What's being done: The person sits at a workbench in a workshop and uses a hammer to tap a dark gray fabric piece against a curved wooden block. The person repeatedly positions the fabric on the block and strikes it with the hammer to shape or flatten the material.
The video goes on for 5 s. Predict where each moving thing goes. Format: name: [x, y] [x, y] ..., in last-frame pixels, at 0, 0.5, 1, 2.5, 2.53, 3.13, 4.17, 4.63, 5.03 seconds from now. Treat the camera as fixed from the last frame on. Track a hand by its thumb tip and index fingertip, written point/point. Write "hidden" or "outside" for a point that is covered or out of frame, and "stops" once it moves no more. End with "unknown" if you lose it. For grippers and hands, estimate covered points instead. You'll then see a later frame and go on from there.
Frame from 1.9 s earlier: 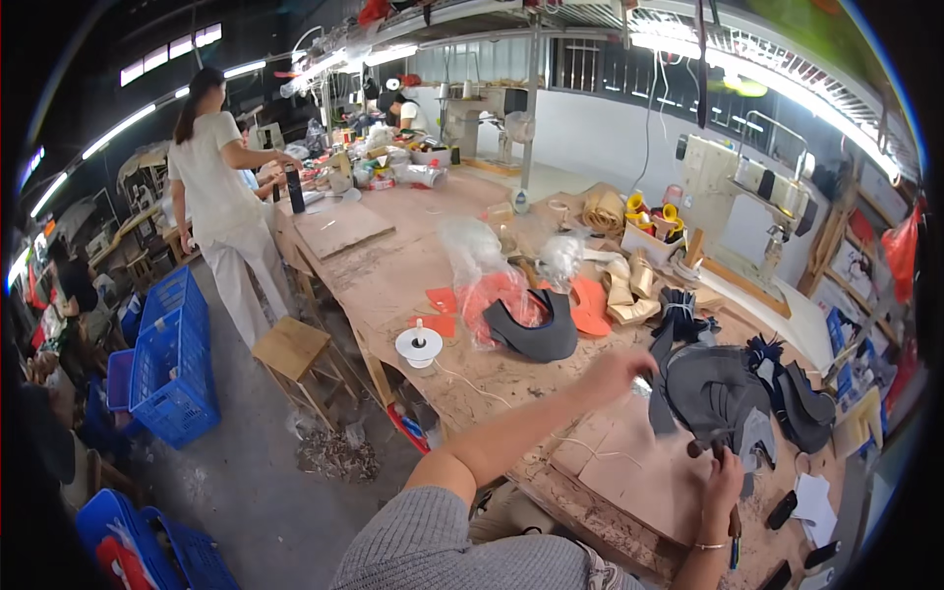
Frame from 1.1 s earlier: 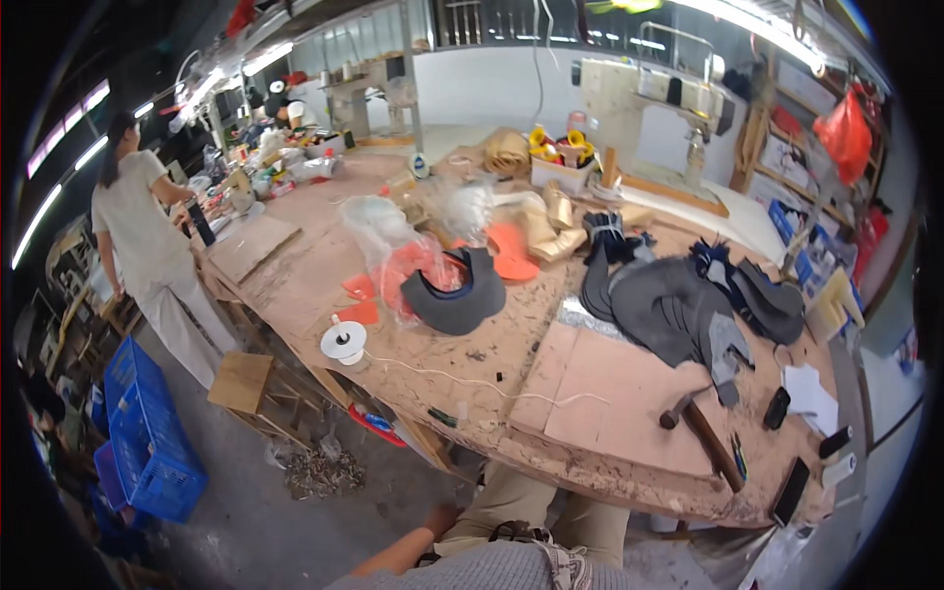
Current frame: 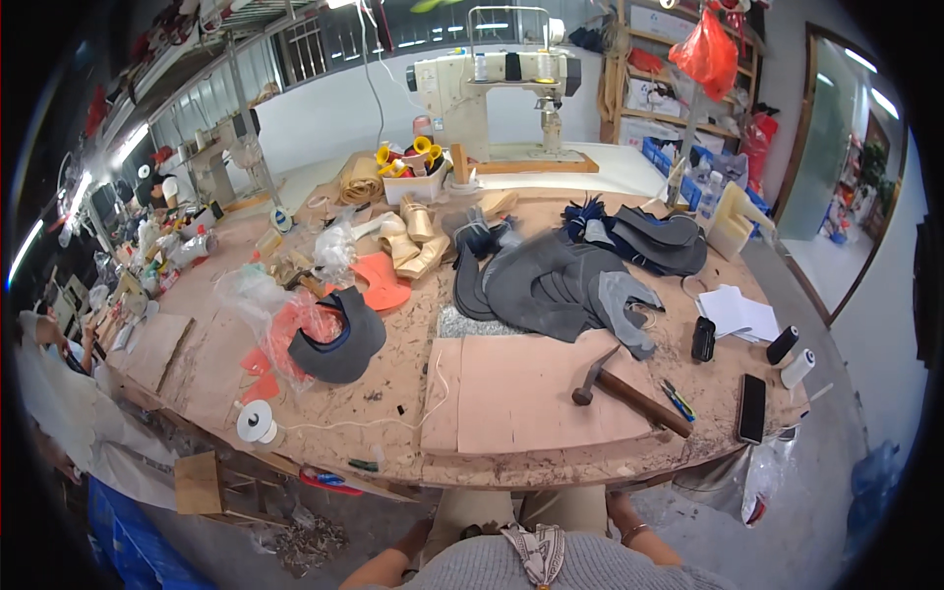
hammer with wooden handle: [631, 395] [631, 395] [631, 395] [660, 399] [659, 399] [632, 374] [604, 367] [622, 374] [624, 374]
curved dark gray fabric piece: hidden hidden [498, 288] [465, 384] [463, 385] [464, 385] [465, 380] [465, 389] [465, 390]
thin white cord: [401, 423] [401, 423] [374, 414] [422, 435] [422, 435] [421, 433] [402, 430] [405, 431] [411, 436]
left hand: [443, 530]/[444, 526] [450, 451]/[455, 448] [446, 362]/[441, 364] [544, 416]/[541, 414] [545, 417]/[543, 415] [545, 416]/[544, 414] [503, 427]/[509, 422] [544, 412]/[543, 404] [542, 419]/[548, 416]
right hand: [597, 496]/[600, 496] [549, 381]/[552, 367] [534, 337]/[531, 328] [618, 405]/[633, 367] [613, 406]/[629, 368] [578, 376]/[589, 388] [550, 372]/[562, 385] [571, 374]/[580, 384] [571, 373]/[580, 384]

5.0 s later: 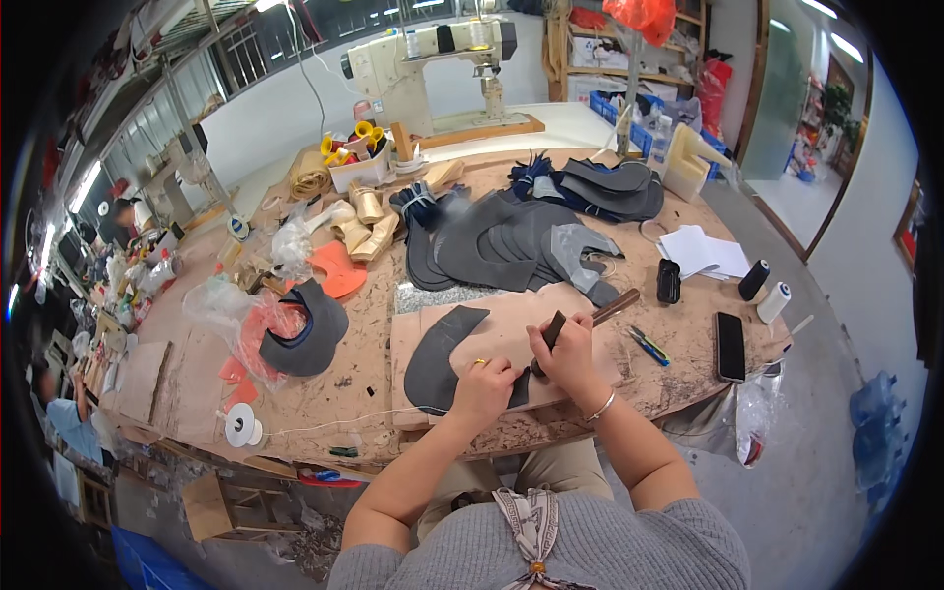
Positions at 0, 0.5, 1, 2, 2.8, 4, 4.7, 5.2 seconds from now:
hammer with wooden handle: [584, 323] [583, 323] [590, 328] [583, 308] [623, 307] [608, 302] [605, 293] [590, 301]
curved dark gray fabric piece: [429, 361] [432, 361] [435, 361] [436, 358] [481, 338] stops
thin white cord: [386, 416] [390, 415] [392, 415] [388, 417] [406, 400] [398, 401] [391, 412] [393, 413]
left hand: [511, 380]/[517, 375] [513, 382]/[522, 370] [520, 370]/[521, 365] [517, 380]/[523, 372] [553, 361]/[556, 357] [539, 361]/[542, 361] [533, 360]/[533, 358] [530, 362]/[532, 360]
right hand: [530, 329]/[541, 338] [529, 330]/[540, 341] [537, 331]/[547, 339] [533, 323]/[545, 334] [574, 317]/[587, 324] [566, 319]/[576, 323] [560, 307]/[570, 311] [544, 318]/[555, 321]

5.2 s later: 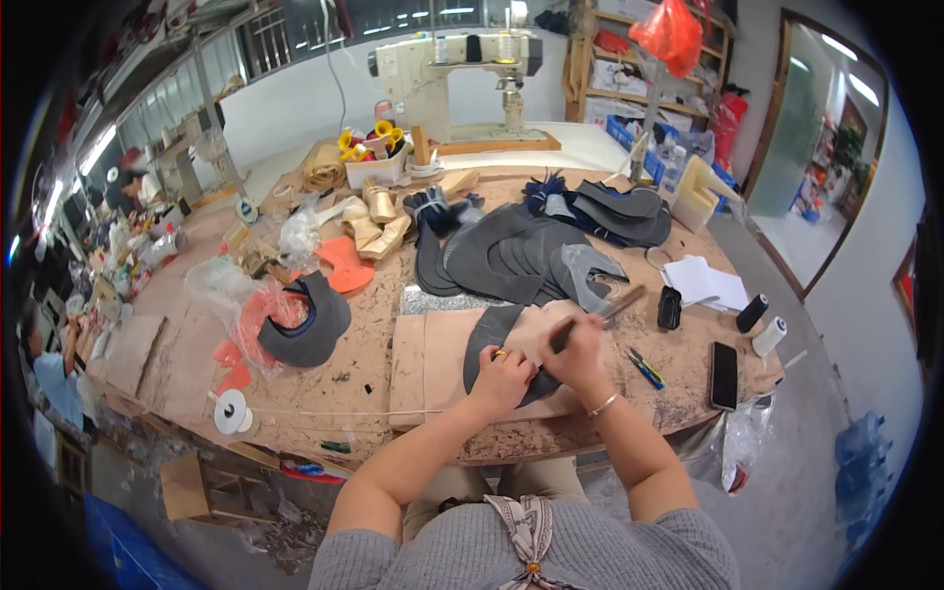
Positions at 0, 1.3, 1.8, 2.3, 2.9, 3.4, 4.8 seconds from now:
curved dark gray fabric piece: [484, 351] [485, 375] [487, 380] [494, 396] [524, 397] [531, 393] hidden
thin white cord: [386, 413] [373, 414] [380, 383] [378, 385] [379, 407] [382, 412] [381, 431]
left hand: [527, 375]/[529, 373] [444, 404]/[441, 399] [461, 354]/[464, 342] [510, 378]/[517, 376] [523, 370]/[523, 368] [516, 374]/[519, 373] [474, 411]/[468, 406]

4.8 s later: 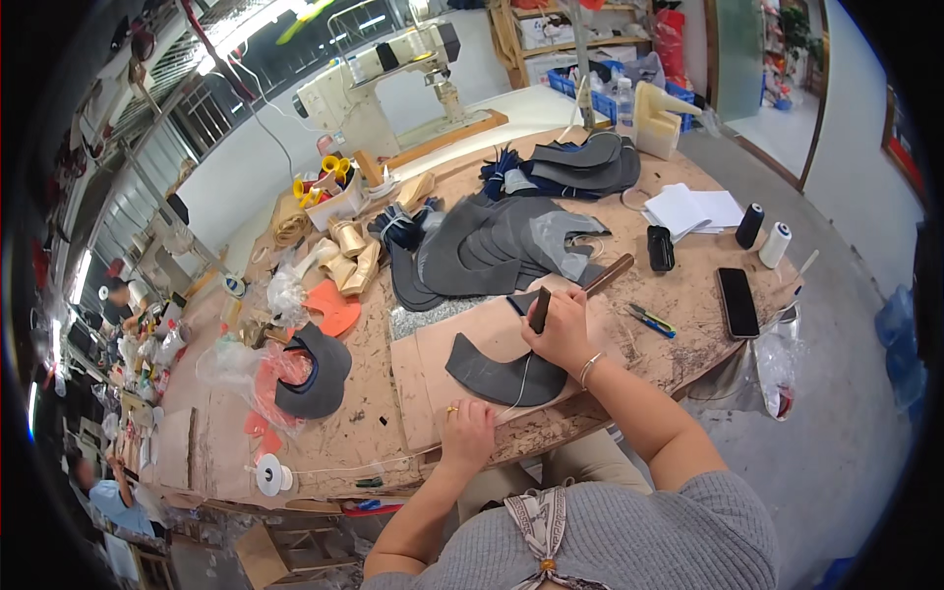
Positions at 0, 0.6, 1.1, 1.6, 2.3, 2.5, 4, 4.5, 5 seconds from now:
hammer with wooden handle: hidden [574, 297] [578, 296] [573, 291] [566, 293] [567, 294] [567, 295] [562, 288] [557, 288]
thin white cord: [407, 457] [396, 414] [393, 405] [393, 403] [389, 416] stops
left hand: [492, 413]/[484, 410] [431, 397]/[426, 395] [520, 357]/[519, 351] [517, 370]/[522, 363] [513, 359]/[511, 356] [514, 361]/[511, 358] [491, 371]/[491, 368] [513, 371]/[515, 368] [514, 371]/[514, 367]

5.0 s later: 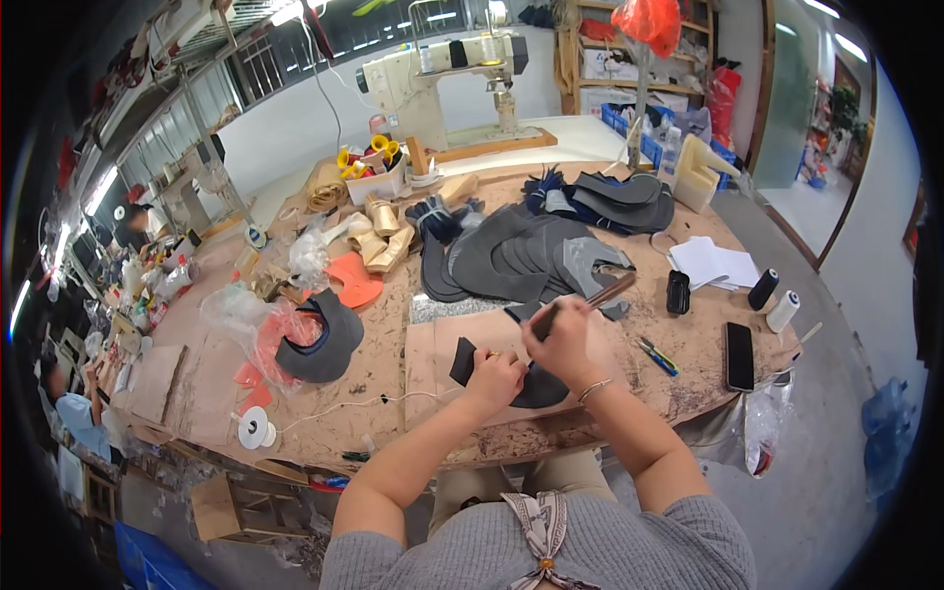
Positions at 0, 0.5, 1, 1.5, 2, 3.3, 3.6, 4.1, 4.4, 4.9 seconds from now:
hammer with wooden handle: [580, 307] [567, 316] [582, 295] [579, 307] [576, 314] [565, 311] [585, 309] [594, 296] [609, 321] [615, 314]
curved dark gray fabric piece: [544, 386] [543, 390] [551, 368] [548, 375] [534, 379] [539, 379] [554, 360] [552, 358] [573, 371] [570, 374]
thin white cord: [392, 398] [390, 396] [393, 417] [390, 419] [397, 418] [385, 396] [395, 409] [397, 411] [406, 412] [405, 412]
left hand: [520, 378]/[521, 374] [511, 383]/[516, 381] [528, 375]/[525, 372] [527, 377]/[525, 371] [465, 410]/[461, 405] [516, 377]/[517, 373] [530, 374]/[529, 370] [530, 378]/[530, 376] [548, 376]/[547, 374] [541, 378]/[542, 374]
right hand: [522, 331]/[532, 330] [523, 336]/[533, 338] [535, 324]/[544, 323] [528, 329]/[539, 331] [524, 336]/[535, 335] [521, 339]/[531, 338] [537, 330]/[549, 329] [542, 326]/[554, 329] [561, 330]/[570, 331] [561, 334]/[573, 337]

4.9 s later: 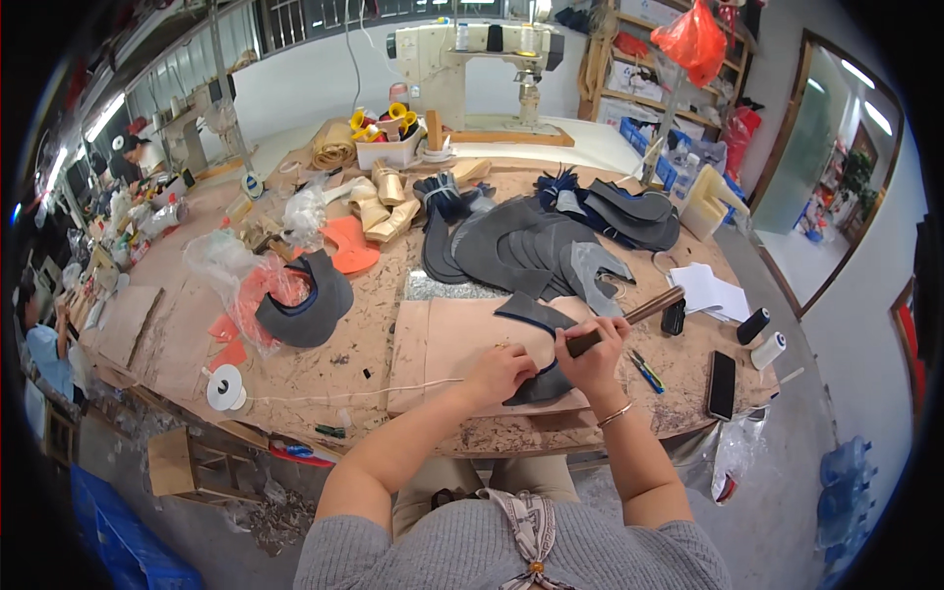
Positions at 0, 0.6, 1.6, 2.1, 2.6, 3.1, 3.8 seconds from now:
hammer with wooden handle: [617, 323] [597, 318] [580, 323] [583, 325] [564, 323] [573, 311] [563, 317]
curved dark gray fabric piece: [559, 375] [552, 372] [544, 377] [549, 373] [572, 345] [561, 346] [565, 340]
thin white cord: [386, 389] [377, 386] [384, 390] [376, 381] [369, 389] [365, 391] [361, 391]
left hand: [529, 374]/[531, 371] [514, 376]/[517, 373] [465, 369]/[462, 364] [510, 378]/[512, 375] [500, 380]/[503, 375] [495, 377]/[497, 374] [481, 383]/[486, 380]
right hand: [560, 334]/[572, 338] [545, 336]/[554, 341] [533, 341]/[545, 344] [535, 342]/[547, 346] [522, 343]/[532, 347] [517, 336]/[529, 340] [506, 339]/[517, 345]

